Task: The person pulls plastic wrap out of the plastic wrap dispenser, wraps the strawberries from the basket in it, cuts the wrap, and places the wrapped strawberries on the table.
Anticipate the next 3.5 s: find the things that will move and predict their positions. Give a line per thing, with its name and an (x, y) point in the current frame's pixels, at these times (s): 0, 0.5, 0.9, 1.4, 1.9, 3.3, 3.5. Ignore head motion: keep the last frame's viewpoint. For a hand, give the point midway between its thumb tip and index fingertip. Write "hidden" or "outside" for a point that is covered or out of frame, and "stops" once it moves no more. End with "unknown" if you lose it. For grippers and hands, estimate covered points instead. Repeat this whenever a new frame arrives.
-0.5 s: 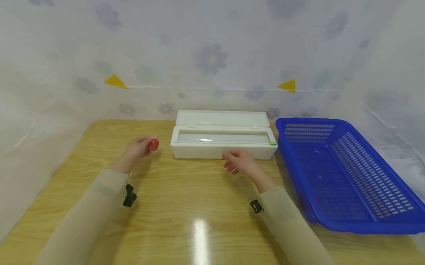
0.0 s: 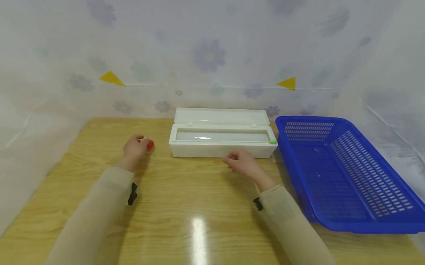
left hand: (147, 137) (184, 135) (186, 135) (185, 130) (185, 129) (183, 116) (181, 114)
right hand: (226, 161) (225, 162) (232, 156) (259, 135) (262, 135) (264, 120) (265, 119)

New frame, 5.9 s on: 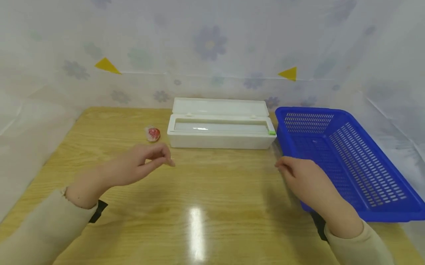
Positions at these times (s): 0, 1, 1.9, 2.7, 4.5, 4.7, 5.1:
red strawberry: hidden hidden hidden hidden (310, 175) (323, 155) (268, 157)
clear plastic wrap sheet: (224, 149) (222, 164) stops
left hand: (170, 162) (181, 192) stops
right hand: (278, 167) (266, 197) (266, 198) (271, 212) (316, 177) (321, 159) (267, 157)

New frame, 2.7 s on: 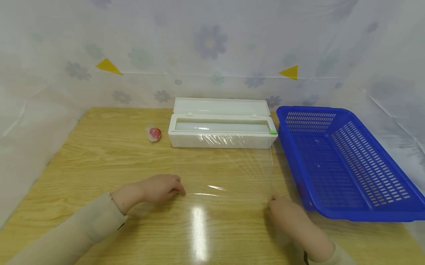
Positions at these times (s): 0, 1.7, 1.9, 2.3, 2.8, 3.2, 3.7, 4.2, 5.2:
red strawberry: hidden (311, 175) (325, 154) (269, 156) (221, 167) (220, 170) (220, 173) stops
clear plastic wrap sheet: (224, 168) (223, 166) (224, 166) (223, 166) (214, 159) (215, 159) (216, 155) stops
left hand: (183, 194) (182, 195) (182, 195) (183, 195) (183, 194) (184, 195) (189, 181) (184, 172) (184, 166)
right hand: (273, 212) (318, 177) (323, 158) (267, 157) (222, 170) (221, 171) (214, 178) (220, 176) (220, 175)

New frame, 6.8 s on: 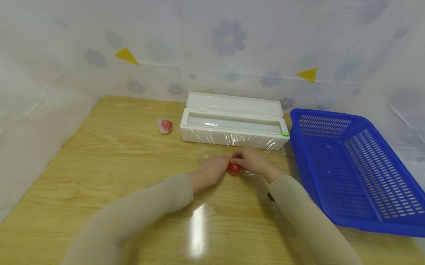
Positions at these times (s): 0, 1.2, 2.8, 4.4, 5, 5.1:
red strawberry: (234, 168) (235, 167) (236, 161) (236, 145) stops
clear plastic wrap sheet: (232, 148) (233, 148) (234, 147) (235, 138) stops
left hand: (231, 163) (230, 166) (228, 164) (228, 145) stops
right hand: (233, 162) (243, 163) (244, 160) (244, 152) (252, 145) (252, 146)

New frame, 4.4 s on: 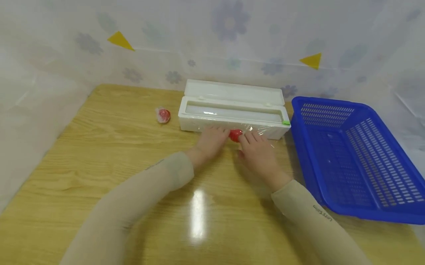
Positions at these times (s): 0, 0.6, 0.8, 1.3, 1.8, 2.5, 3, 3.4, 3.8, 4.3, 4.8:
clear plastic wrap sheet: (234, 129) (236, 129) (236, 129) (235, 131) (243, 132) (243, 134) (243, 134) (242, 133) (265, 138) (217, 138) (216, 138)
left hand: (227, 136) (228, 137) (229, 138) (228, 141) (227, 142) (227, 138) (224, 139) (230, 131) (273, 124) (289, 123) (284, 123)
right hand: (244, 143) (252, 135) (252, 137) (250, 143) unknown

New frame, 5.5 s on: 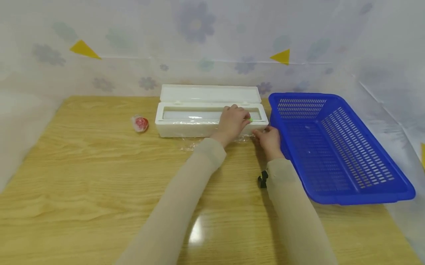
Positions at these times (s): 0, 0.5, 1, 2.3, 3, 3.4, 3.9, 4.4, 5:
clear plastic wrap sheet: (193, 140) (234, 138) (228, 138) (217, 137) (216, 138) (216, 139) (222, 140) (233, 143) (226, 141)
green slide cutter of the dispenser: (250, 121) (243, 120) (225, 120) (189, 119) (170, 120) (166, 119) (159, 119) stops
left hand: (252, 120) (245, 120) (227, 120) (190, 119) (171, 120) (166, 120) (166, 119) (219, 141) (216, 147)
right hand: (259, 129) (259, 129) (259, 129) (259, 129) (258, 129) (258, 130) (263, 130) (260, 140) (242, 140)

